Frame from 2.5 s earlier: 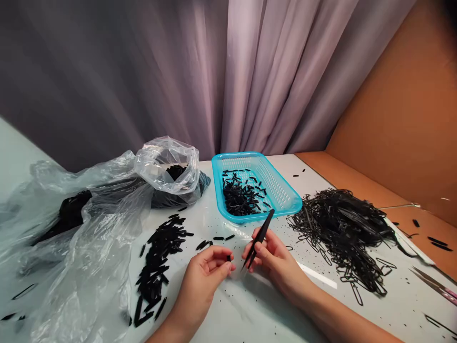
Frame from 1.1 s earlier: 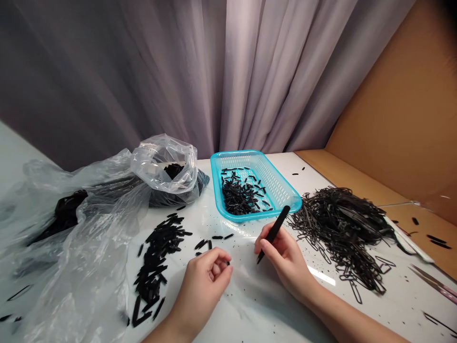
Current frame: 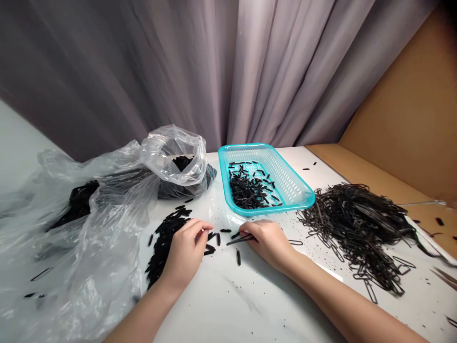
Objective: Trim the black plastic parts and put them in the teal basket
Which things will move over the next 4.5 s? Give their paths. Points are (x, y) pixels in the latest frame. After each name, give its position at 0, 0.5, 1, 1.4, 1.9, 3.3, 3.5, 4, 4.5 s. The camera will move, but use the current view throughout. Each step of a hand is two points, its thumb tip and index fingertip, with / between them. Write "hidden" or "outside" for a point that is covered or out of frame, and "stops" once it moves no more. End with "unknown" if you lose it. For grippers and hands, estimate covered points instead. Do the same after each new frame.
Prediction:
black tweezers: (246, 238) (245, 235) (252, 250) (260, 253) (243, 268) (223, 256) (220, 259) (230, 240) (236, 218)
small black plastic part: (236, 235) (235, 226) (235, 230) (240, 222) hidden hidden hidden hidden hidden
small black plastic part: (218, 239) (218, 239) (218, 239) (218, 239) (218, 239) (203, 237) (203, 237) (209, 230) hidden
left hand: (207, 231)/(214, 232) (209, 231)/(216, 233) (208, 231)/(216, 232) (209, 230)/(216, 232) (212, 236)/(215, 238) (204, 238)/(211, 236) (205, 237)/(211, 233) (213, 230)/(208, 222) (206, 225)/(205, 214)
right hand: (252, 236)/(241, 234) (248, 234)/(237, 225) (243, 230)/(240, 234) (251, 222)/(247, 222) (247, 255)/(248, 265) (225, 240)/(225, 244) (221, 242)/(227, 247) (223, 224)/(219, 216) (233, 211)/(224, 215)

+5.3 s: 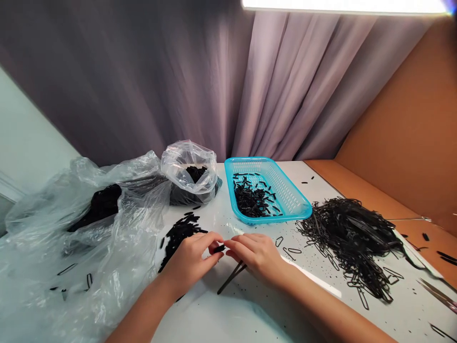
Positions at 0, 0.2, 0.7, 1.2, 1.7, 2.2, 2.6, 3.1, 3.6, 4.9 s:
black tweezers: (236, 272) (238, 272) (269, 208) (288, 226) (258, 285) (258, 220) (258, 183) (281, 201) (277, 205) (275, 201)
small black plastic part: hidden hidden hidden hidden (224, 238) (225, 230) (227, 222) (229, 209) (245, 212) (244, 209)
left hand: (218, 253)/(224, 248) (224, 256)/(222, 250) (199, 238)/(195, 246) (181, 267)/(185, 271) (226, 237)/(225, 242) (237, 239)/(238, 242) (234, 237)/(237, 242) (244, 211)/(248, 200) (239, 210)/(238, 213) (241, 210)/(243, 211)
right hand: (229, 252)/(225, 245) (230, 253)/(220, 247) (262, 199)/(254, 184) (283, 214)/(273, 210) (251, 268)/(249, 266) (253, 190)/(255, 188) (258, 188)/(259, 189) (253, 220)/(257, 220) (249, 221)/(249, 220) (249, 210)/(250, 220)

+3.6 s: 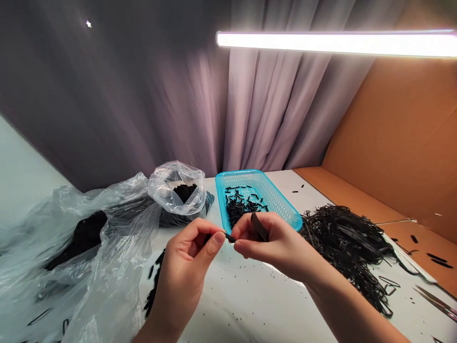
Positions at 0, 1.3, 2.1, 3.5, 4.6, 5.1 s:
black tweezers: (259, 228) (257, 224) (259, 291) stops
pink-handled snips: (440, 306) (440, 306) (440, 306) (249, 276) stops
small black plastic part: (230, 237) (229, 233) (235, 283) (229, 272) stops
left hand: (224, 235)/(223, 238) (225, 236)/(228, 235) (237, 278)/(236, 285) (230, 268)/(230, 269) (226, 272)/(228, 271) (225, 272)/(227, 271)
right hand: (233, 247)/(234, 245) (234, 235)/(236, 245) (258, 295)/(259, 285) (253, 280)/(244, 272) stops

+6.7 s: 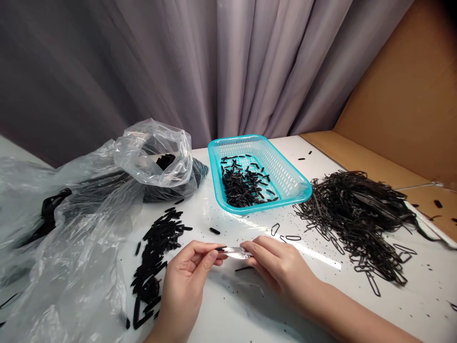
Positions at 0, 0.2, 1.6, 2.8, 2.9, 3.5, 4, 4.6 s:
pink-handled snips: (246, 253) (246, 254) (259, 230) (246, 243) (250, 239) (246, 256) (246, 252) (251, 247)
left hand: (218, 250)/(222, 248) (218, 250)/(221, 247) (214, 242)/(215, 243) (218, 244)/(217, 253) (216, 243)/(215, 253) (217, 244)/(215, 253) (215, 245)/(215, 253) (213, 240)/(213, 247)
right hand: (251, 259)/(242, 253) (251, 257)/(242, 252) (267, 233)/(257, 235) (250, 245)/(242, 247) (254, 241)/(245, 243) (247, 262)/(241, 251) (246, 259)/(242, 249) (247, 251)/(246, 248)

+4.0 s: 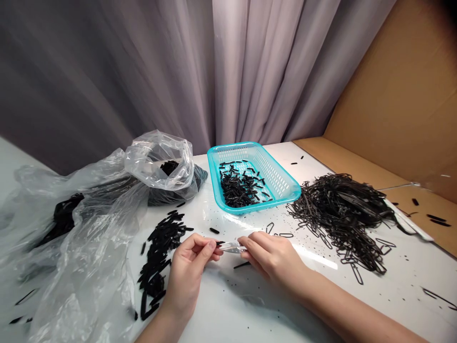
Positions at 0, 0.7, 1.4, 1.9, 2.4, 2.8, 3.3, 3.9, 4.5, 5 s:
black tweezers: (248, 264) (248, 264) (248, 264) (248, 264) (248, 264) (260, 270) (246, 242) (256, 226) stops
pink-handled snips: (243, 248) (247, 243) (258, 194) (300, 233) (317, 240) stops
small black plastic part: (214, 231) (214, 231) (214, 231) (214, 234) (213, 236) (215, 246) (208, 239) (216, 239) (218, 241) (219, 241)
left hand: (215, 241)/(215, 248) (213, 237)/(213, 243) (206, 237)/(209, 238) (209, 238)/(220, 232) (213, 238)/(213, 233) (216, 250)/(212, 246) (207, 241)/(210, 231) (218, 241)/(218, 233) (219, 242)/(220, 234) (221, 243)/(221, 235)
right hand: (242, 252)/(240, 245) (244, 246)/(243, 245) (256, 196)/(256, 198) (292, 234)/(292, 234) (278, 254)/(272, 248) (273, 256)/(270, 263) (242, 241)/(241, 233) (249, 228)/(254, 227) stops

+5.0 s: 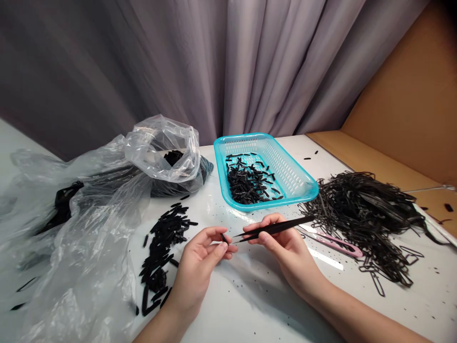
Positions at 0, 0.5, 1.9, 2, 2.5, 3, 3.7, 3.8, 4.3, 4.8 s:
black tweezers: (275, 228) (276, 229) (272, 228) (271, 227) (266, 227) (277, 242) (290, 260) (291, 262) (292, 293) (290, 276)
small black plastic part: (225, 239) (227, 242) (229, 242) (230, 242) (232, 244) (230, 243) (231, 245) (232, 246) stops
left hand: (227, 241)/(227, 232) (227, 241)/(228, 234) (233, 246)/(233, 235) (234, 247)/(234, 236) (236, 248)/(235, 237) (233, 246)/(233, 233) (233, 246)/(235, 233) (234, 247)/(234, 233) (237, 250)/(235, 239) (238, 249)/(236, 238)
right hand: (260, 231)/(263, 228) (261, 232)/(263, 229) (257, 231)/(261, 230) (257, 231)/(259, 229) (256, 229)/(256, 228) (260, 246)/(262, 241) (259, 256)/(260, 258) (260, 258)/(260, 259) (261, 270)/(246, 264) (263, 266)/(255, 267)

